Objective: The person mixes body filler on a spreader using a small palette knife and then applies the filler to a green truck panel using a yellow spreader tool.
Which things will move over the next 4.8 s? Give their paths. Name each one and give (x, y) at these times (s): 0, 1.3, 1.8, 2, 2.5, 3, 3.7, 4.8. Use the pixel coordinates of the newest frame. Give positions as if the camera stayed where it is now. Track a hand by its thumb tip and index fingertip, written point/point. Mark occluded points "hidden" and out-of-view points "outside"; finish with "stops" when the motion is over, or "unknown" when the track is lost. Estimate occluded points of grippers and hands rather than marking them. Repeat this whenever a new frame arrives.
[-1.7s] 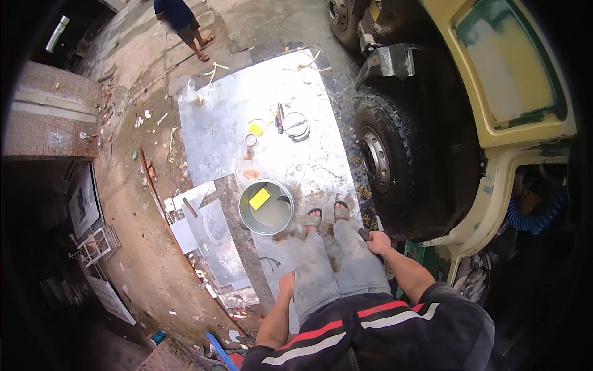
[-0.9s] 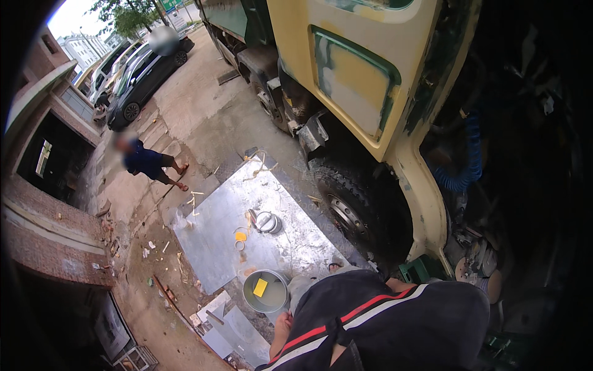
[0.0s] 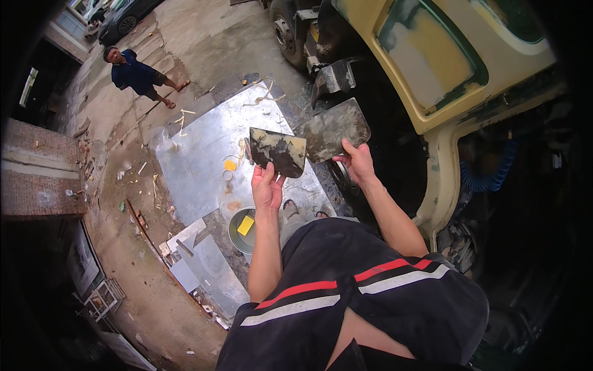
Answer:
dark metal spreader with dried yellow filler patches: (278, 151) (318, 248) (291, 231) (291, 233) (293, 237) (280, 234) (259, 223) hidden
grey metal mixing spreader: (334, 130) (309, 239) (284, 228) (285, 230) (287, 234) (272, 229) (246, 214) hidden
yellow plastic spreader: (230, 165) (230, 165) (230, 165) (228, 167) (231, 180) (284, 162) (315, 175) (322, 176)
left hand: (270, 164)/(265, 155) (313, 256)/(307, 252) (281, 238)/(277, 240) (281, 239)/(278, 240) (286, 242)/(282, 243) (280, 241)/(273, 241) (256, 219)/(252, 218) (255, 207)/(253, 202)
right hand: (345, 138)/(340, 133) (360, 225)/(363, 216) (237, 168)/(236, 165) (232, 167)/(232, 162) (233, 180)/(229, 181) (293, 164)/(292, 161) (318, 180)/(319, 180) (325, 179)/(326, 180)

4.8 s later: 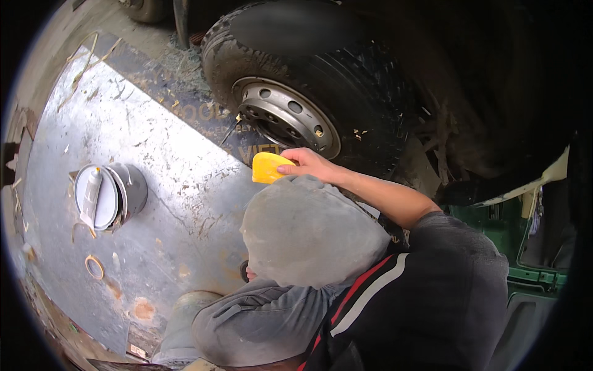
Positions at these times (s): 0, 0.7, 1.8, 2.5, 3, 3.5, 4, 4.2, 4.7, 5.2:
dark metal spreader with dried yellow filler patches: hidden outside outside (154, 342) (152, 350) (138, 342) (138, 334) (137, 331) (122, 291) (117, 277)
grey metal mixing spreader: hidden outside outside (101, 319) (111, 318) (123, 313) (122, 303) (120, 300) (120, 258) (113, 237)
yellow plastic spreader: (271, 168) (167, 265) (157, 286) stops
round filler can lid: (95, 198) hidden (128, 131) (189, 174) stops
silver hardener tube: (91, 197) hidden (111, 141) (160, 216) stops
narrow metal palette knife: hidden hidden (121, 208) (117, 187) (116, 171) (108, 157) (120, 183) (123, 170) (102, 135) (83, 183)
left hand: outside/(152, 358) outside outside (148, 367)/(133, 356) (146, 369)/(130, 358) (137, 366)/(124, 354) (134, 356)/(121, 341) (134, 354)/(121, 339) (113, 310)/(104, 292) (106, 288)/(96, 269)
right hand: (279, 170)/(281, 170) (177, 252)/(172, 242) (137, 97)/(138, 91) (130, 222)/(114, 211) (104, 166)/(115, 163) (107, 129)/(114, 136) (108, 180)/(120, 175) (117, 150)/(127, 157) (112, 93)/(118, 99) (83, 133)/(89, 143)

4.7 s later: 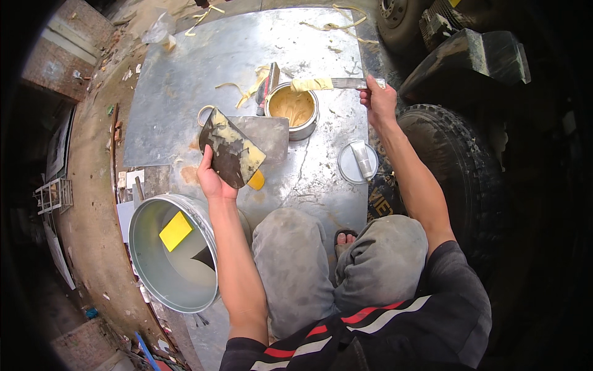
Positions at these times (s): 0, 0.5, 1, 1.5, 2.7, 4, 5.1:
dark metal spreader with dried yellow filler patches: (230, 150) (242, 142) (238, 145) (240, 148) (189, 198) (179, 239) (214, 187)
grey metal mixing spreader: (259, 139) (276, 127) (275, 134) (275, 133) (219, 158) (212, 185) (224, 157)
round filler can lid: (358, 162) (358, 162) (358, 162) (358, 162) (358, 162) (305, 142) (258, 115)
silver hardener tube: (362, 160) (362, 160) (362, 160) (362, 160) (362, 160) (304, 133) (126, 205)
narrow metal palette knife: (337, 83) (325, 91) (317, 133) (338, 96) (313, 111) (313, 111) hidden
left hand: (207, 147)/(218, 133) (224, 134)/(239, 120) (220, 138)/(235, 124) (222, 141)/(235, 128) (163, 199)/(172, 175) (157, 232)/(167, 221) (181, 194)/(189, 176)
right hand: (367, 75)/(366, 82) (360, 78)/(353, 85) (351, 143)/(338, 139) (390, 88)/(377, 89) (336, 99)/(332, 104) (330, 119)/(332, 118) (248, 111)/(243, 105)

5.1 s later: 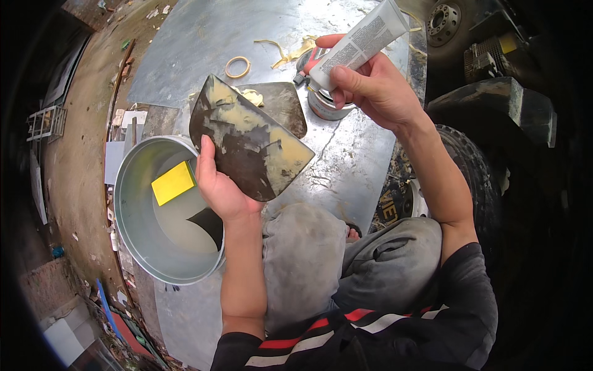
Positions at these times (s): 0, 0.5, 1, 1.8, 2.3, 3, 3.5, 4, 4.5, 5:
dark metal spreader with dried yellow filler patches: (246, 141) (249, 157) (257, 163) (262, 166) (263, 163) (257, 164) stops
grey metal mixing spreader: (271, 109) (292, 121) (308, 133) (315, 136) (310, 135) stops
silver hardener tube: (359, 45) (372, 55) (375, 66) (379, 90) (381, 69) (380, 68) (379, 74) (381, 75) (382, 78) (381, 80)
left hand: (202, 139)/(219, 119) (209, 141)/(229, 122) (214, 145)/(235, 124) (217, 146)/(240, 126) (216, 144)/(237, 124) (213, 145)/(232, 125) (209, 149)/(229, 127) stops
right hand: (335, 65)/(319, 58) (329, 75)/(326, 62) (332, 83)/(331, 67) (338, 88)/(337, 81) (360, 64)/(343, 66) (358, 63)/(348, 68) (346, 81)/(340, 77) (339, 85)/(340, 72) stops

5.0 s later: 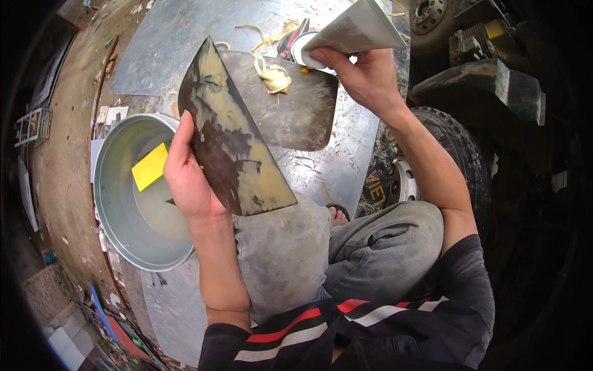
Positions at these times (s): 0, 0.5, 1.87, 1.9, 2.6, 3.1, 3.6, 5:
dark metal spreader with dried yellow filler patches: (232, 135) (189, 148) (122, 245) (156, 261) (276, 94) (347, 55) (452, 343) outside
grey metal mixing spreader: (283, 101) (235, 99) (175, 148) (182, 143) (371, 92) (466, 165) (466, 302) outside
yellow plastic spreader: hidden hidden hidden hidden (426, 302) (241, 338) (238, 342) outside
silver hardener tube: (354, 33) (343, 54) (221, 3) stops
left hand: (182, 121)/(203, 95) (153, 139)/(168, 111) (105, 231)/(126, 232) (109, 225)/(128, 225) (267, 68)/(291, 89) (393, 57)/(436, 91) (500, 305)/(494, 301) outside
right hand: (316, 53)/(314, 42) (328, 58)/(332, 62) (245, 130)/(242, 128) (252, 131)/(249, 130) (400, 315)/(396, 304) (234, 323)/(240, 323) (243, 326)/(249, 327) outside

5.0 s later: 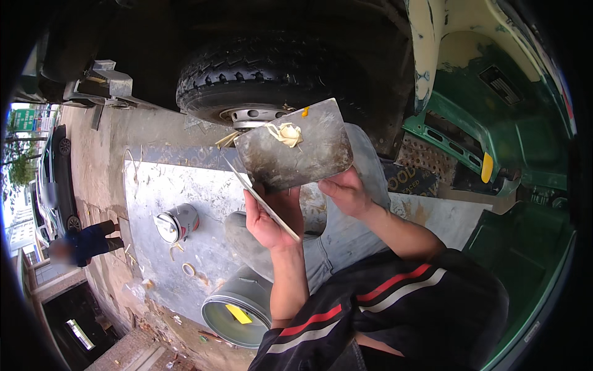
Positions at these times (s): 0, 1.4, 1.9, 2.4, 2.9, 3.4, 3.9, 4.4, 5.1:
dark metal spreader with dried yellow filler patches: (262, 199) (313, 175) (308, 167) (293, 173) (274, 187) (290, 166) (292, 192) (301, 174) (279, 166)
grey metal mixing spreader: (295, 147) (222, 190) (220, 199) (238, 212) (249, 220) (249, 213) (245, 209) (225, 222) (260, 211)
left hand: (244, 193)/(257, 165) (222, 210)/(208, 200) (223, 220)/(214, 204) (254, 234)/(246, 218) (272, 241)/(266, 220) (248, 229)/(230, 211) (247, 219)/(224, 205) (244, 231)/(217, 226) (264, 218)/(254, 207)
right hand: (323, 181)/(315, 150) (340, 193)/(338, 198) (323, 159)/(320, 142) (300, 163)/(293, 152) (281, 178)/(272, 167) (303, 174)/(298, 161) (331, 194)/(292, 196) (317, 155)/(308, 139) (285, 182)/(276, 166)

